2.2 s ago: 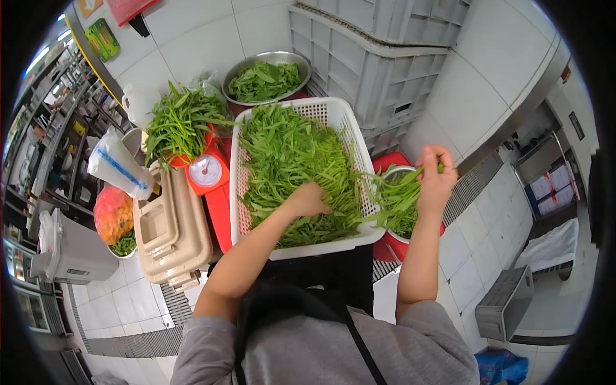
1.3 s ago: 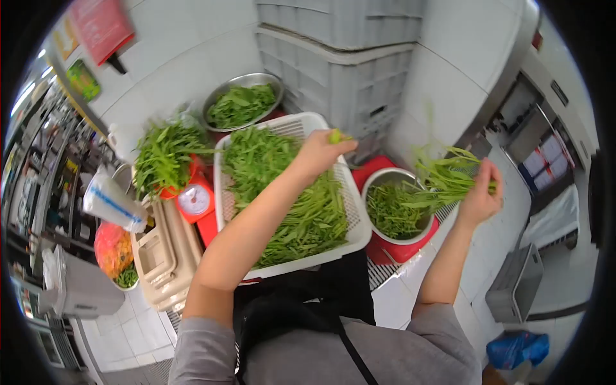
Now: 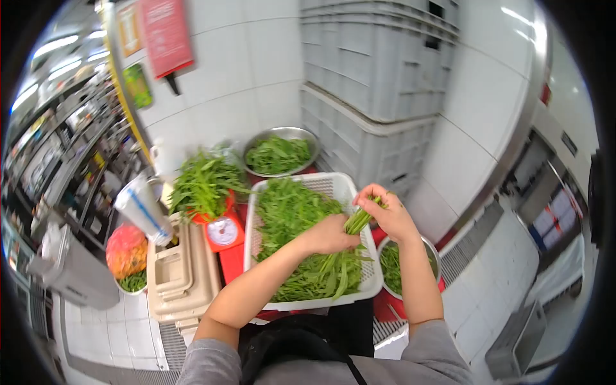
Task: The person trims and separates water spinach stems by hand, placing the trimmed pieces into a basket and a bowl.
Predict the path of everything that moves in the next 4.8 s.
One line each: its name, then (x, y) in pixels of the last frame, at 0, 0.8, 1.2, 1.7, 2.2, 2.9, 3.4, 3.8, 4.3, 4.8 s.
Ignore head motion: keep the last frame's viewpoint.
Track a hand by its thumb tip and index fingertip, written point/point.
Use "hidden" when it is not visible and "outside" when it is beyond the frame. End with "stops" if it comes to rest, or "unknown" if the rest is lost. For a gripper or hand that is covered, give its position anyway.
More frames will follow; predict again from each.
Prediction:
bunch of water spinach: (352, 229) (251, 240) (281, 247) (283, 252) (180, 188) (178, 189) (191, 189) hidden hidden hidden
bunch of water spinach: hidden hidden hidden hidden hidden hidden hidden hidden (330, 267) (308, 237)
left hand: (356, 239)/(351, 240) (256, 250)/(252, 249) (283, 255)/(277, 255) (303, 259)/(295, 252) (210, 267)/(191, 245) (180, 321)/(171, 313) (186, 311)/(180, 303) (298, 271)/(300, 268) (314, 248)/(313, 246) (297, 227)/(293, 214)
right hand: (361, 201)/(362, 202) (252, 226)/(233, 215) (311, 195)/(307, 195) (319, 257)/(309, 232) (209, 192)/(216, 183) (183, 195)/(204, 184) (274, 210)/(279, 210) (345, 253)/(343, 250) (336, 256)/(336, 262) (309, 238)/(309, 237)

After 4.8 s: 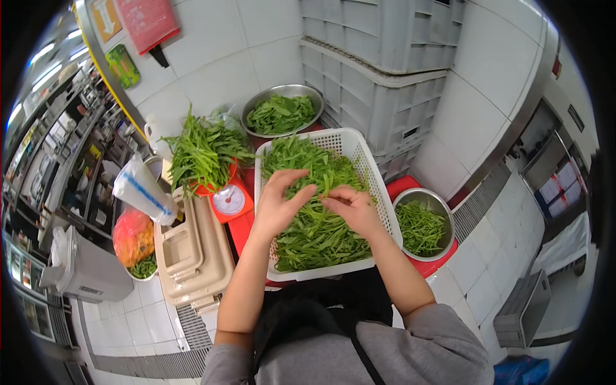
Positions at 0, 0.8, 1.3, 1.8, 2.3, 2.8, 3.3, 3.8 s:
bunch of water spinach: (325, 200) (374, 223) (356, 227) (329, 224) (323, 223) (331, 229) (334, 225) (460, 202)
left hand: (313, 190)/(306, 176) (300, 213)/(301, 211) (333, 210)/(330, 206) (320, 205)/(318, 197) (319, 204)/(320, 196) (286, 202)/(289, 197) (324, 206)/(322, 203) (399, 183)/(398, 182)
right hand: (326, 202)/(325, 200) (392, 188)/(384, 192) (361, 210)/(358, 211) (327, 222)/(329, 221) (321, 221)/(325, 215) (334, 219)/(334, 217) (332, 215)/(333, 209) (488, 191)/(486, 188)

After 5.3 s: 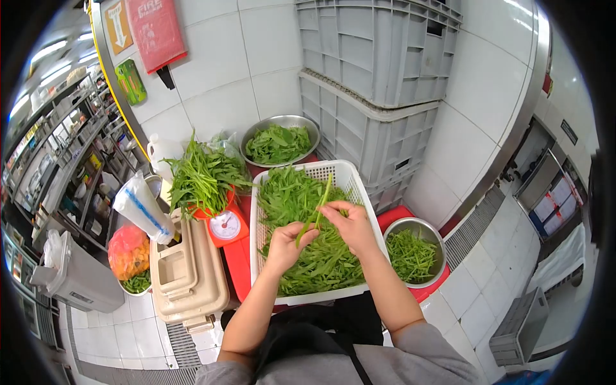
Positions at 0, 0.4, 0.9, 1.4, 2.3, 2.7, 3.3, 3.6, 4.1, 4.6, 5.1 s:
bunch of water spinach: (322, 226) (302, 245) (312, 242) (340, 248) (331, 237) (334, 239) (374, 249) (335, 235) (345, 233) (383, 253) (351, 254)
left hand: (315, 235)/(315, 228) (301, 219)/(302, 215) (301, 222)/(292, 218) (267, 212)/(270, 211) (327, 220)/(320, 218) (299, 189)/(306, 195) (327, 234)/(323, 231) (326, 223)/(321, 220) (286, 191)/(293, 195) (326, 249)/(319, 244) (311, 225)/(313, 226)
right hand: (324, 211)/(323, 209) (300, 242)/(303, 239) (310, 232)/(312, 231) (349, 229)/(348, 231) (328, 216)/(328, 215) (341, 212)/(340, 212) (384, 215)/(383, 220) (334, 209)/(334, 209) (370, 201)/(365, 206) (393, 210)/(396, 224) (344, 227)/(343, 227)

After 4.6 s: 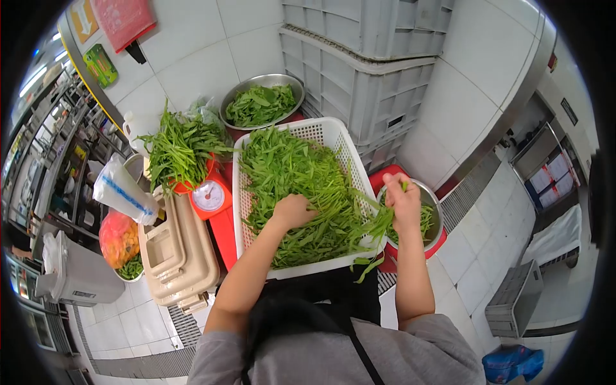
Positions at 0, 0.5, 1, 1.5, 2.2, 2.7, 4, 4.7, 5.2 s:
bunch of water spinach: (377, 221) (341, 223) (330, 208) (334, 213) (444, 213) (467, 219) (402, 206) (322, 207) (389, 211)
left hand: (315, 215)/(307, 210) (295, 192)/(297, 192) (293, 209)/(289, 205) (291, 228)/(293, 219) (434, 196)/(431, 191) (466, 178)/(463, 170) (335, 201)/(332, 194) (316, 156)/(311, 161) (338, 207)/(335, 204)
right hand: (387, 173)/(392, 189) (331, 193)/(331, 192) (311, 177)/(313, 175) (321, 189)/(326, 185) (449, 180)/(445, 181) (463, 188)/(462, 187) (414, 172)/(413, 170) (321, 178)/(322, 176) (415, 169)/(408, 176)

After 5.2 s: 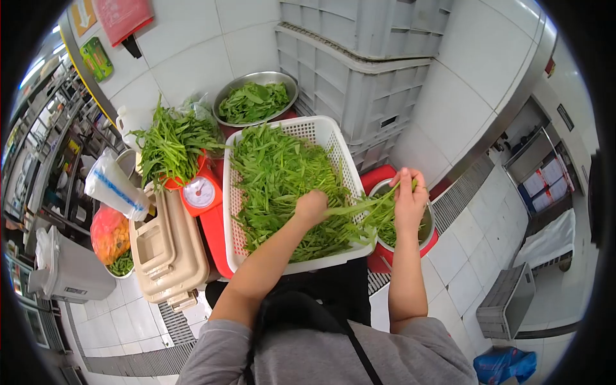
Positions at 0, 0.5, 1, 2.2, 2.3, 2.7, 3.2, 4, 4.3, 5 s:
bunch of water spinach: (379, 210) (361, 225) (319, 207) (337, 215) (334, 214) (330, 217) (350, 204) (379, 229) (352, 226) (317, 205)
left hand: (328, 206)/(326, 203) (326, 155)/(320, 151) (307, 154)/(306, 152) (318, 189)/(311, 186) (310, 185)/(301, 182) (301, 152)/(301, 154) (256, 136)/(261, 135) (325, 164)/(321, 160) (289, 137)/(285, 140) (302, 170)/(297, 165)
right hand: (407, 169)/(399, 175) (367, 182)/(367, 190) (311, 172)/(310, 170) (320, 180)/(320, 176) (317, 180)/(317, 176) (309, 184)/(308, 179) (378, 169)/(371, 169) (386, 183)/(384, 188) (347, 181)/(349, 181) (304, 169)/(305, 167)

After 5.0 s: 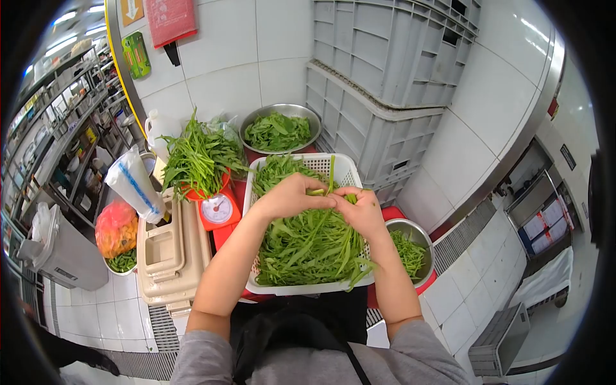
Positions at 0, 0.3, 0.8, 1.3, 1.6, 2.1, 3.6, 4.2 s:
bunch of water spinach: (339, 231) (350, 245) (367, 238) (401, 246) (394, 248) (373, 254) (328, 197) (376, 197)
left hand: (331, 199)/(325, 195) (308, 181)/(308, 183) (304, 169)/(309, 177) (347, 239)/(343, 234) (348, 243)/(347, 235) (338, 163)/(338, 167) (275, 192)/(277, 191) (287, 174)/(286, 167)
right hand: (331, 199)/(331, 198) (333, 216)/(335, 212) (380, 197)/(376, 198) (423, 207)/(418, 212) (410, 208)/(406, 214) (367, 213)/(368, 212) (334, 144)/(333, 147) (406, 139)/(395, 146)

